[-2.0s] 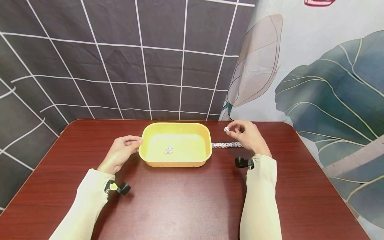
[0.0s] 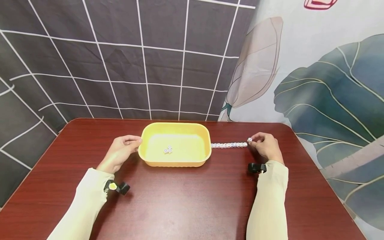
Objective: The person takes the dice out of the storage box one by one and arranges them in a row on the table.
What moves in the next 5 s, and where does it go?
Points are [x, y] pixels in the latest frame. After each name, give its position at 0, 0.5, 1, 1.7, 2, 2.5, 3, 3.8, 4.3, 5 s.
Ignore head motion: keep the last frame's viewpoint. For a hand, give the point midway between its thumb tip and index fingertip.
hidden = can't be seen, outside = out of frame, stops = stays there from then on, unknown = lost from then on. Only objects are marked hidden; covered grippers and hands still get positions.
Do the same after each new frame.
right hand: [254, 142] [254, 146] [252, 145] [249, 138] [244, 134] [236, 130] [222, 128] [197, 134] [186, 139] [176, 147]

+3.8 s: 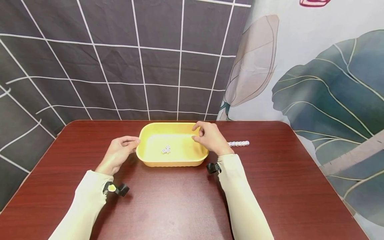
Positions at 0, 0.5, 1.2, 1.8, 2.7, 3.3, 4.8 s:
small white die: [167, 148] [167, 148] [167, 148] [168, 148] [172, 148] [175, 144] [190, 136]
right hand: [195, 134] [184, 139] [174, 147] [170, 151] [175, 150] [177, 147] [193, 139]

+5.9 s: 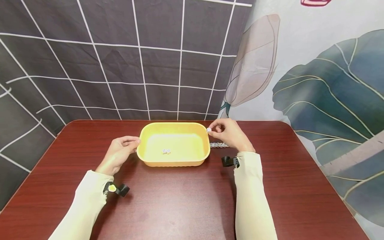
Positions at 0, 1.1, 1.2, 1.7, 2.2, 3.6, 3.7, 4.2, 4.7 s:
small white die: [209, 129] [230, 129] [232, 129] [243, 132] [250, 135] [251, 142] stops
right hand: [212, 133] [233, 131] [235, 131] [247, 133] [254, 136] [255, 144] [255, 144] [255, 141] [249, 136]

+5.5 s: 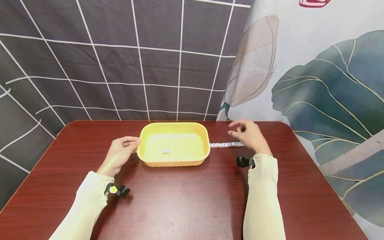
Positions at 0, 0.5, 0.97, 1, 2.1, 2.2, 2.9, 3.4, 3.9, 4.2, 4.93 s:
small white die: [168, 151] [168, 151] [168, 151] [168, 151] [168, 151] [168, 151] [168, 151] [169, 151] [170, 151] [171, 149] [176, 145]
right hand: [232, 130] [221, 130] [212, 130] [211, 130] [184, 141] [183, 142] [174, 150] [171, 152] [173, 153] [174, 152] [177, 148]

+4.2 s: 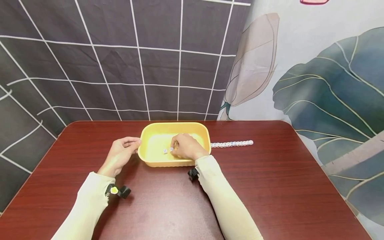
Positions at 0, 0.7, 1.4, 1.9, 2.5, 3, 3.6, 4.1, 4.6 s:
small white die: [172, 149] [176, 145] [182, 139] [190, 136] [201, 133] [209, 130] [220, 127] [232, 127] [245, 129]
right hand: [174, 152] [178, 148] [185, 142] [192, 139] [203, 135] [211, 133] [222, 130] [235, 129] [248, 130]

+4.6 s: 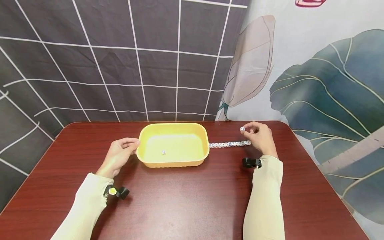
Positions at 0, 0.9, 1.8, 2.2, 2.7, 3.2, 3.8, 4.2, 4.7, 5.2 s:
small white die: [242, 129] [254, 139] [252, 142] stops
right hand: [246, 130] [258, 140] [255, 144] [256, 141] [244, 133] [228, 128] [205, 129] [188, 134] [175, 142] [169, 151]

